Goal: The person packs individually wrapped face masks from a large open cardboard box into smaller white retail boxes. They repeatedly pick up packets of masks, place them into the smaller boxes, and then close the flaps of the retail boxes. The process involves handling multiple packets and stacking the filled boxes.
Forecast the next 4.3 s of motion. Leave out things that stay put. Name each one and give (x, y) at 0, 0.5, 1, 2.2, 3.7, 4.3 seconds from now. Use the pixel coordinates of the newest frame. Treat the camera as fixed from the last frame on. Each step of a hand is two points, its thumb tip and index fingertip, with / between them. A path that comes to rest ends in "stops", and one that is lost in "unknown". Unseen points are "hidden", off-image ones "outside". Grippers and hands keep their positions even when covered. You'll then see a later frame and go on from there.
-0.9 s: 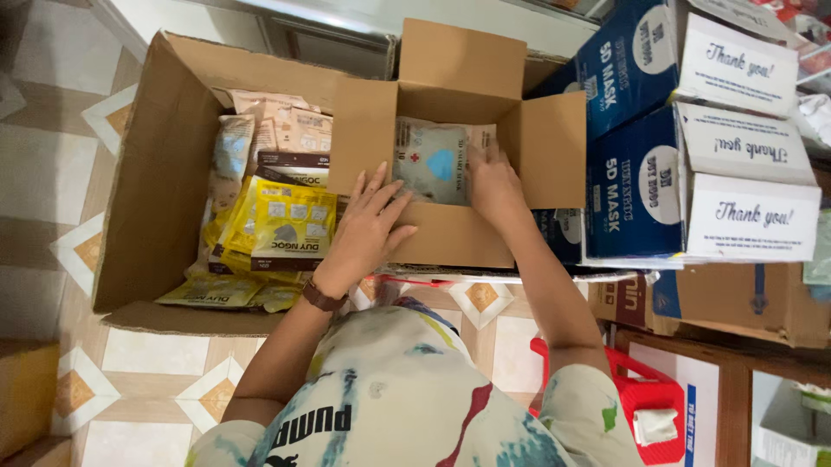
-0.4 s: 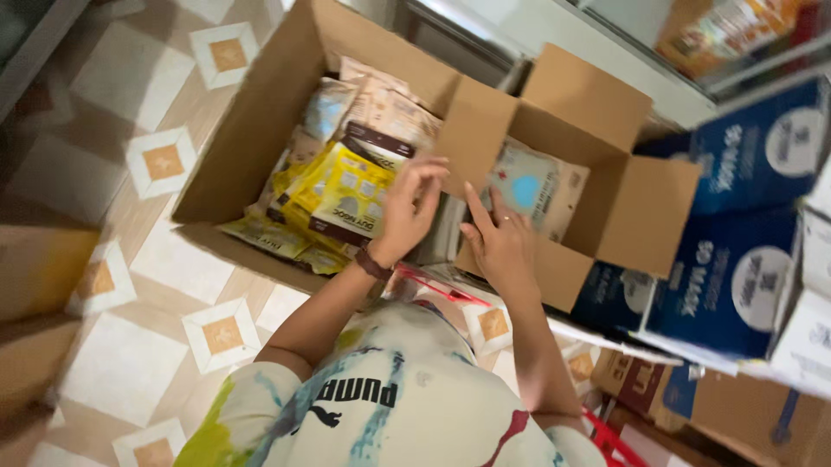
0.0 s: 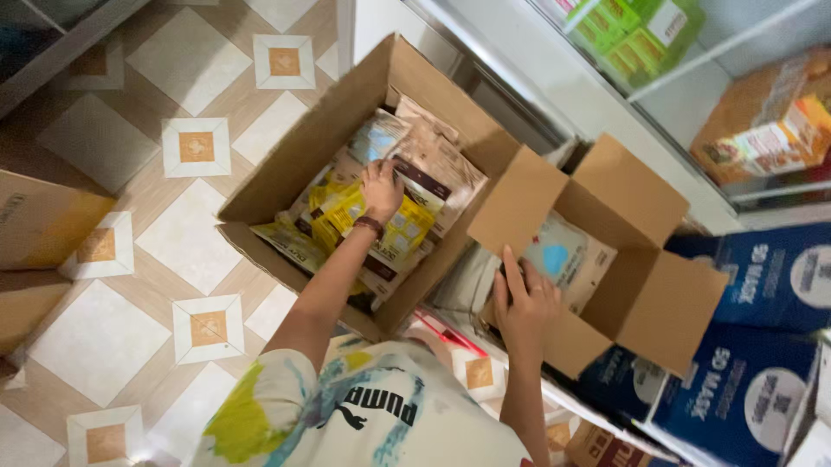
pale mask packet with blue mask picture: (378, 139) (370, 137) (383, 120) (550, 301) (578, 266) (582, 267)
left hand: (400, 177)/(395, 162) (391, 168)/(383, 150) (362, 149)/(364, 136) (539, 263)/(576, 232) (514, 286)/(530, 255) (515, 275)/(531, 246)
right hand: (498, 273)/(508, 248) (497, 269)/(505, 244) (495, 267)/(506, 241) (588, 311)/(589, 288) (588, 289)/(612, 259) (512, 283)/(542, 249)

